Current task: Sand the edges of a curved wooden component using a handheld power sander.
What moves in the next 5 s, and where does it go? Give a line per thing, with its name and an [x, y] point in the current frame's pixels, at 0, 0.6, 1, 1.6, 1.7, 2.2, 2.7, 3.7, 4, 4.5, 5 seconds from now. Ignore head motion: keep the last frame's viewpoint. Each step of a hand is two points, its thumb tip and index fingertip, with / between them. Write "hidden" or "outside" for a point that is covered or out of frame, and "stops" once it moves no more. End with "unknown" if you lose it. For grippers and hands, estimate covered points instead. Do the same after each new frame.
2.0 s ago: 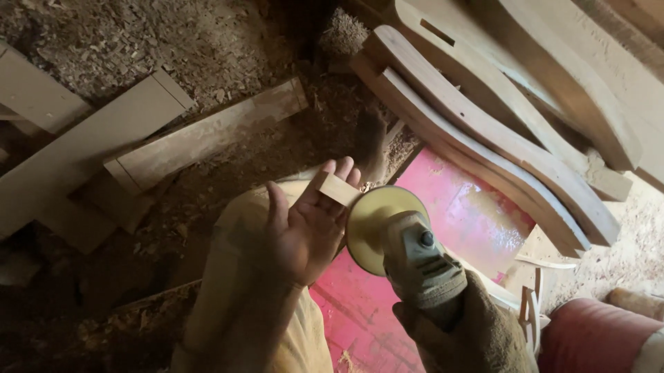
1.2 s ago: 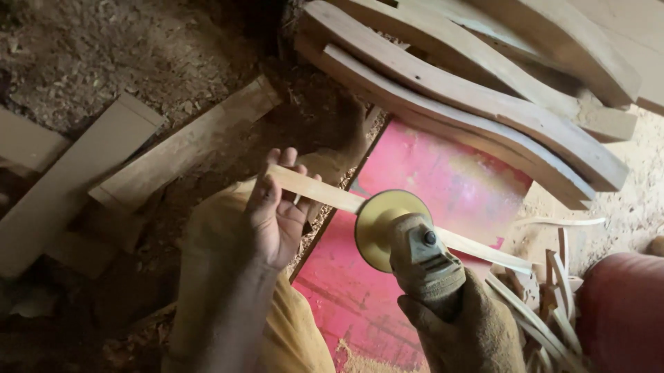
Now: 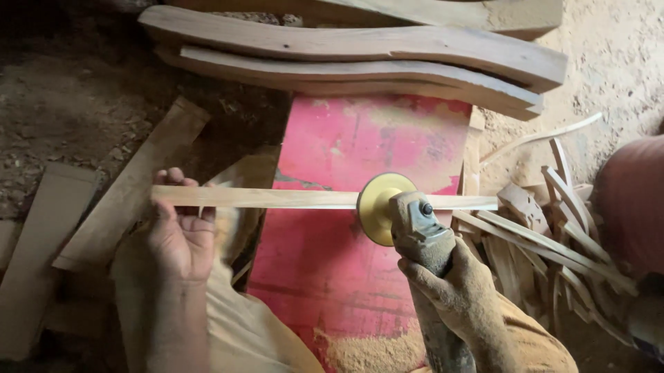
thin curved wooden slat: [324, 200] [340, 199] [342, 199] [348, 197] [346, 198] [334, 202] [324, 232] [409, 216] [404, 214] [406, 214] [399, 214]
power sander with yellow disc: [423, 243] [459, 251] [479, 253] [515, 256] [518, 256] [540, 256] [574, 292] [390, 250] [372, 237] [330, 214] [345, 227]
left hand: [157, 204]/[160, 173] [151, 195]/[160, 173] [155, 199]/[160, 181] [157, 200]/[154, 185] [153, 200]/[152, 189] [131, 197]/[142, 194] [126, 193]/[130, 175] [270, 180]/[274, 159] [277, 177]/[281, 162] [284, 180]/[290, 165] [282, 175]/[287, 166]
right hand: [405, 264]/[430, 241] [439, 261]/[462, 251] [459, 263]/[483, 258] [490, 260]/[519, 262] [497, 262]/[525, 260] [520, 260]/[541, 265] [551, 299]/[562, 292] [367, 272]/[402, 249] [351, 262]/[390, 237] [310, 242]/[347, 213] [324, 253]/[361, 219]

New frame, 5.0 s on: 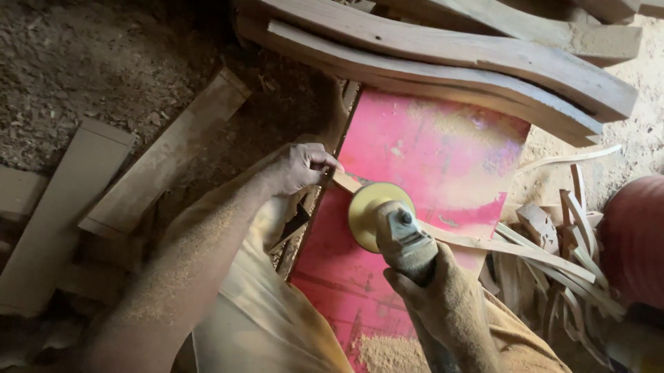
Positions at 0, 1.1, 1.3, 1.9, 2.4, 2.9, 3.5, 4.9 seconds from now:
thin curved wooden slat: [451, 238] [453, 235] [450, 235] [468, 239] [451, 240] [420, 229] [450, 239] [413, 231]
power sander with yellow disc: [407, 249] [408, 243] [381, 227] [451, 271] [517, 306] [535, 322] [440, 289] [588, 348]
left hand: [333, 178]/[339, 170] [328, 184]/[336, 172] [325, 184]/[335, 171] [324, 175]/[336, 168] [313, 178]/[332, 175] [280, 159]/[272, 129] [319, 170]/[306, 160] [303, 170]/[290, 157]
right hand: [386, 273]/[421, 241] [386, 268]/[424, 244] [361, 257]/[398, 229] [425, 288]/[462, 280] [499, 318]/[523, 318] [520, 339]/[531, 329] [425, 315]/[456, 294] [574, 353]/[588, 361]

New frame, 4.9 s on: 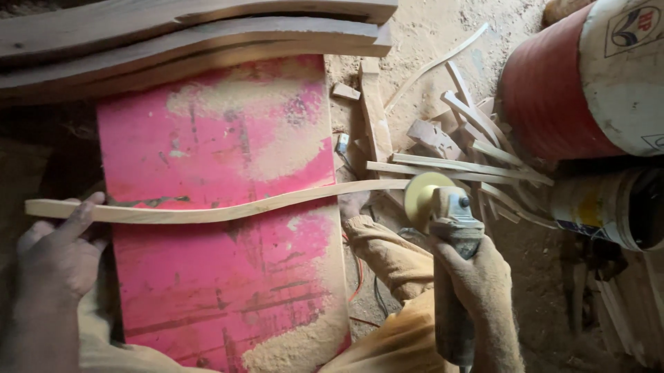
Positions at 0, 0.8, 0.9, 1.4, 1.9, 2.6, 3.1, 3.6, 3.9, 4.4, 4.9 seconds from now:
thin curved wooden slat: [239, 211] [208, 215] [220, 207] [266, 153] [275, 146] [266, 149] [293, 153] [270, 154] [277, 160] [282, 165] [271, 150]
power sander with yellow disc: [454, 234] [470, 247] [464, 247] [338, 237] [216, 199] [182, 210] [274, 197] [381, 201] [442, 204] [516, 187] [430, 182]
left hand: [88, 208]/[74, 201] [50, 226]/outside [61, 222]/outside [128, 202]/[111, 180] [145, 193]/[135, 174] [139, 196]/[131, 180] [130, 201]/[118, 185] [128, 207]/[117, 188] [119, 215]/[111, 195] [109, 219]/[104, 205] [109, 205]/[99, 186]
right hand: [439, 246]/[462, 245] [450, 257]/[471, 246] [445, 265]/[468, 249] [316, 267]/[348, 232] [198, 237]/[238, 191] [168, 252]/[210, 200] [253, 226]/[297, 194] [363, 222]/[396, 208] [427, 220]/[451, 211] [497, 194]/[512, 194] [415, 205]/[445, 192]

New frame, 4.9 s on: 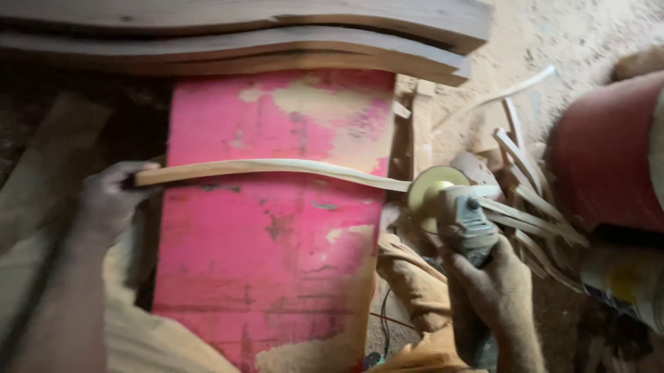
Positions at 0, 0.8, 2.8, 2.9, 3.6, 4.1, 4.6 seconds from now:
thin curved wooden slat: [316, 168] [309, 161] [228, 162] [204, 171] [219, 192] [193, 188] [193, 190]
power sander with yellow disc: [467, 234] [257, 202] hidden hidden [133, 261] [281, 249] [381, 258]
left hand: [157, 187]/[153, 168] [182, 178]/[175, 162] [23, 194]/[32, 159] [23, 207]/[22, 175] [61, 218]/[44, 196] outside/[6, 193] outside
right hand: [449, 254]/[480, 247] [234, 236]/[282, 198] unknown

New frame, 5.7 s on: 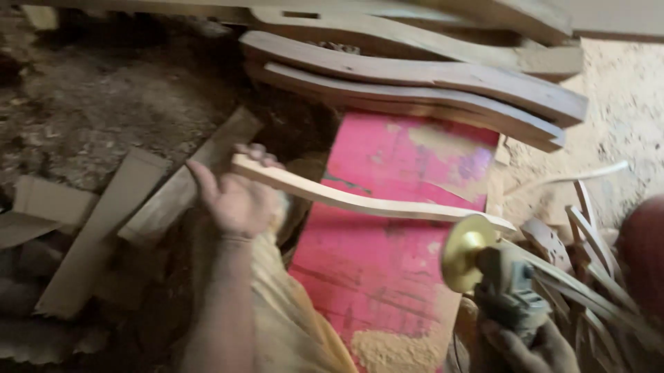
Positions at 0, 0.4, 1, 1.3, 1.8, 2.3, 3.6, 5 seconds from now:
thin curved wooden slat: [368, 206] [395, 222] [374, 218] [389, 215] [367, 211] [366, 213] [343, 183] [369, 210]
power sander with yellow disc: [508, 300] [378, 263] [374, 259] [402, 268] [469, 274] [542, 291] [434, 254] [477, 268]
left hand: [186, 164]/[242, 153] [193, 187]/[261, 168] [200, 188]/[258, 168] [260, 186]/[253, 165] [263, 186]/[243, 164] [256, 184]/[241, 168] [267, 166]/[272, 143] [235, 176]/[242, 152]
right hand: [499, 329]/[504, 299] [370, 304]/[384, 248] [357, 297]/[374, 257] [386, 295]/[401, 275] [453, 291]/[477, 280] [528, 297]/[535, 299] [427, 301]/[433, 246] [461, 287]/[466, 268]

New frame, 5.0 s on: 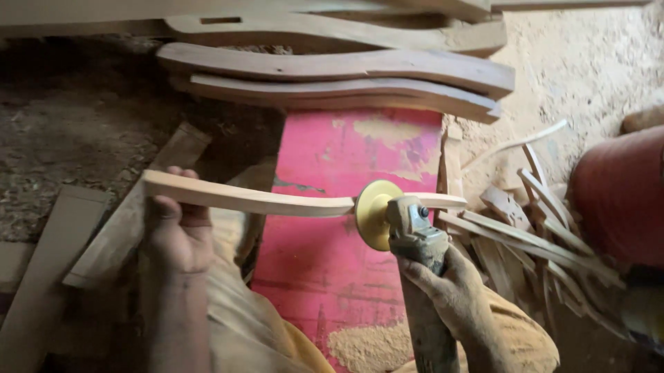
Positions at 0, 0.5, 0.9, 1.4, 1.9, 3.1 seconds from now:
thin curved wooden slat: [311, 207] [297, 208] [306, 212] [296, 196] [284, 188] [253, 203]
power sander with yellow disc: [418, 243] [461, 244] [501, 257] [509, 270] [399, 274] [370, 257]
left hand: [160, 201]/[164, 174] [144, 198]/[149, 180] [151, 199]/[150, 188] [91, 192]/[114, 185] [88, 222]/[145, 195] [142, 212]/[115, 196]
right hand: [405, 264]/[410, 245] [450, 254]/[455, 251] [489, 260]/[492, 261] [497, 280]/[494, 272] [387, 325]/[390, 260] [358, 290]/[369, 250]

